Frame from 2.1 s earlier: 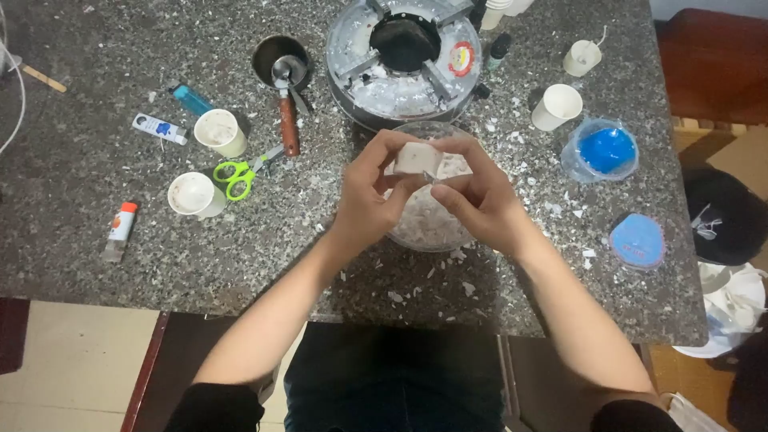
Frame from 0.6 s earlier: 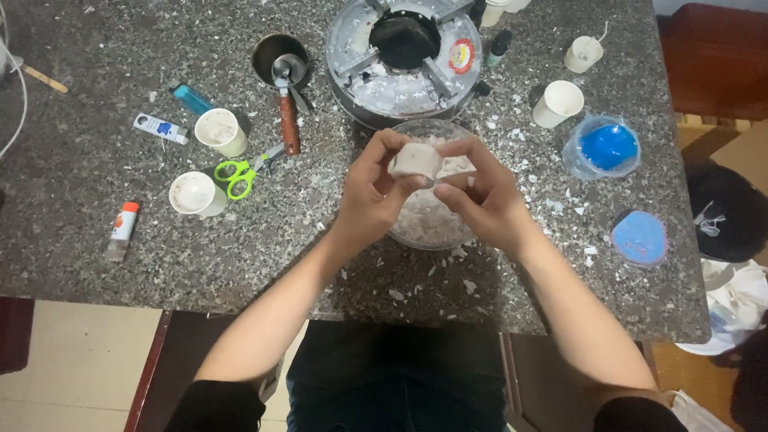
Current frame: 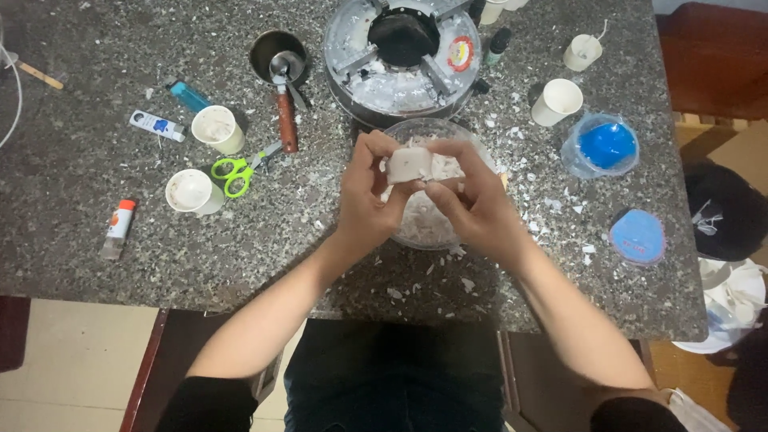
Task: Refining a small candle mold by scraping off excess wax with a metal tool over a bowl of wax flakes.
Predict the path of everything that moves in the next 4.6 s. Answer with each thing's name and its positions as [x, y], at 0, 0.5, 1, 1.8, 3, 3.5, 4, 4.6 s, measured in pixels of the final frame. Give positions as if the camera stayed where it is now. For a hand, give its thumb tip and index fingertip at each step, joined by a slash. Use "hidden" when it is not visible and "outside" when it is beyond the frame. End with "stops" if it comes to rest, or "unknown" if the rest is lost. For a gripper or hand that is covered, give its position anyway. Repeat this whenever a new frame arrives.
wax-coated metal scraper blade: [445, 169] [461, 165] [456, 169] [448, 165] [453, 164] stops
left hand: [425, 173]/[404, 160] [430, 173]/[415, 150] [432, 181]/[420, 156] [433, 179]/[407, 162] [435, 178]/[421, 149] [434, 177]/[419, 146] [441, 191]/[426, 155] [438, 184]/[422, 147]
right hand: [427, 186]/[420, 147] [455, 178]/[432, 148] [440, 188]/[438, 158] [438, 175]/[423, 152] [440, 182]/[427, 150] [443, 189]/[435, 149] [455, 175]/[444, 156] [446, 184]/[439, 156]

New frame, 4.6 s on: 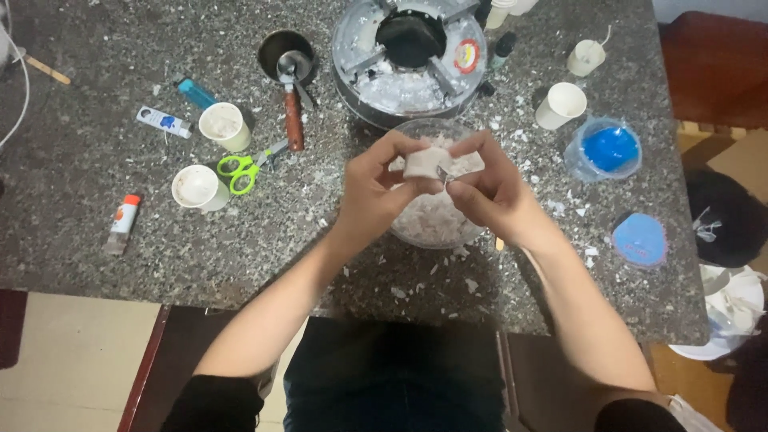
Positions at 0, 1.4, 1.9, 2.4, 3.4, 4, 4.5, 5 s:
right hand: [453, 184]/[446, 155] [457, 183]/[449, 161] [449, 177]/[443, 158] [454, 169]/[442, 154] [444, 186]/[434, 146] [444, 186]/[438, 153] [453, 189]/[441, 157] [461, 171]/[448, 154]

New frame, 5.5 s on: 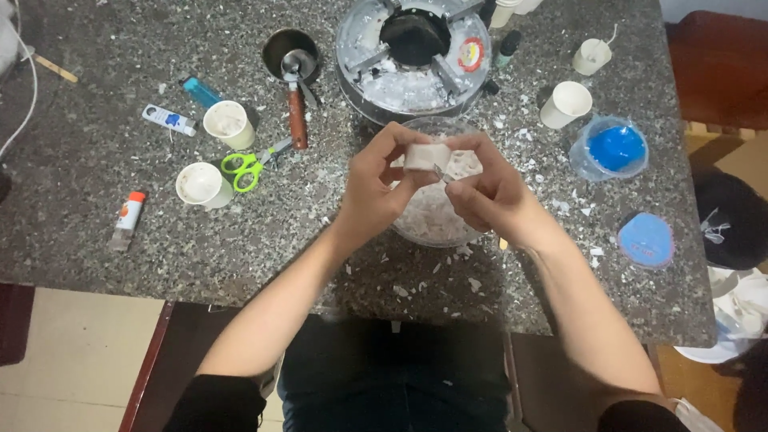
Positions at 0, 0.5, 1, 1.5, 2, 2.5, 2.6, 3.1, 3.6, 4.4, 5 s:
wax-coated metal scraper blade: [463, 166] [473, 158] [471, 162] [460, 167] [463, 169] [469, 169] [469, 169] [466, 154] [454, 154] [448, 165] [451, 163]
right hand: [452, 185]/[443, 150] [465, 174]/[454, 157] [463, 176]/[454, 154] [453, 190]/[440, 152] [458, 191]/[443, 157] [456, 189]/[445, 160] [454, 189]/[446, 160] [452, 170]/[448, 141] [463, 159]/[455, 167] [455, 167]/[449, 191] [459, 170]/[448, 200]

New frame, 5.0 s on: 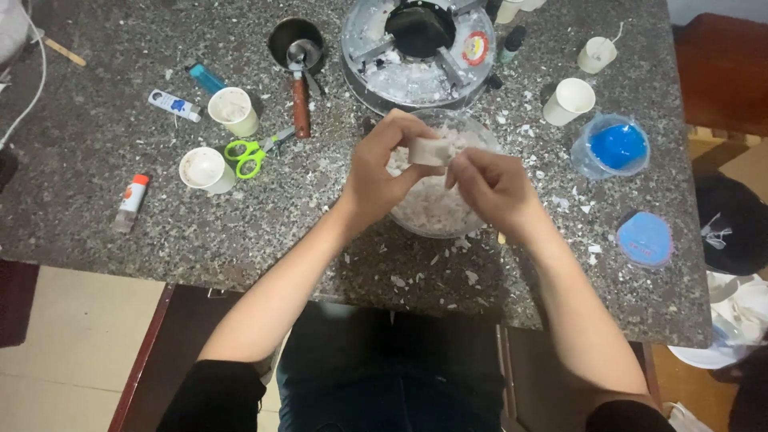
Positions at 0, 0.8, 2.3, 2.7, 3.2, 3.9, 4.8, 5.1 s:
wax-coated metal scraper blade: [452, 155] [457, 153] [455, 157] [457, 149] [459, 145] [463, 148] [461, 157] [468, 156]
right hand: [459, 161]/[448, 191] [461, 156]/[458, 186] [446, 173]/[447, 142] [455, 158]/[453, 146] [461, 152]/[454, 145] [465, 157]/[460, 149] [452, 175]/[450, 141] [457, 170]/[454, 149]

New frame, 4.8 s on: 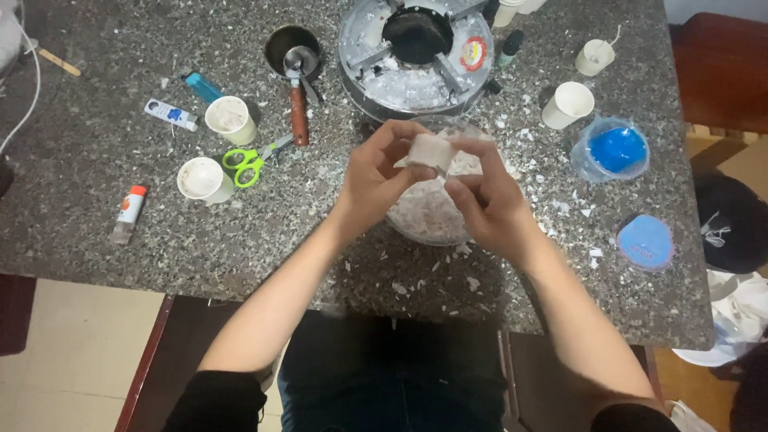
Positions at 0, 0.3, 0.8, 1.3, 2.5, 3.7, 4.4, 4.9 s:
wax-coated metal scraper blade: [462, 166] [469, 164] [474, 160] [473, 167] [475, 161] stops
left hand: [436, 168]/[430, 134] [442, 174]/[434, 141] [444, 179]/[431, 143] [442, 179]/[428, 149] [444, 179]/[431, 145] [438, 168]/[433, 137] [442, 173]/[437, 141] [448, 180]/[435, 150]
right hand: [453, 184]/[450, 149] [458, 178]/[454, 156] [463, 172]/[454, 151] [459, 182]/[457, 159] [464, 169]/[460, 152] [459, 178]/[452, 139] [462, 183]/[454, 152] [469, 170]/[462, 151]

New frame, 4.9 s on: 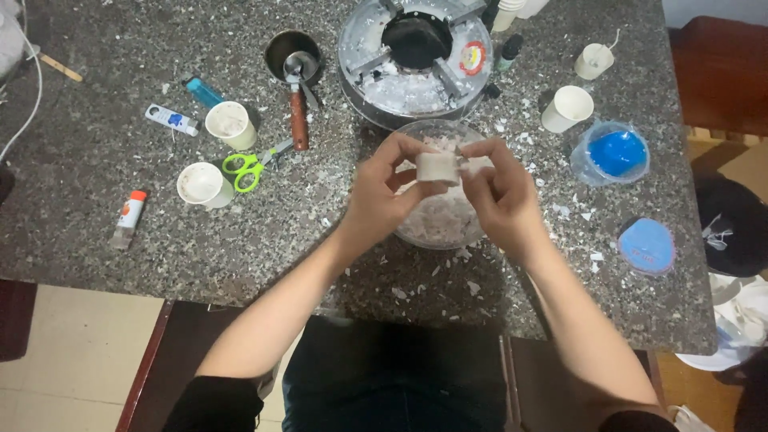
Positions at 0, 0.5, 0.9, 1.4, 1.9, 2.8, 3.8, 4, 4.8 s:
small white wax candle: [437, 168] [432, 158] [434, 164] [431, 159] [427, 154] [431, 166] [428, 160] [430, 166] [432, 166]
wax-coated metal scraper blade: [475, 163] [468, 168] [471, 172] [469, 165] [472, 161] [468, 172] stops
left hand: [448, 185]/[435, 155] [442, 175]/[433, 146] [442, 182]/[435, 148] [447, 176]/[434, 143] [439, 172]/[426, 143] [443, 183]/[439, 153] stops
right hand: [469, 175]/[462, 156] [459, 186]/[446, 148] [463, 188]/[452, 158] [461, 178]/[450, 156] [466, 177]/[450, 146] [460, 185]/[450, 161] [456, 187]/[442, 152] [459, 188]/[444, 156] [453, 193]/[445, 157]

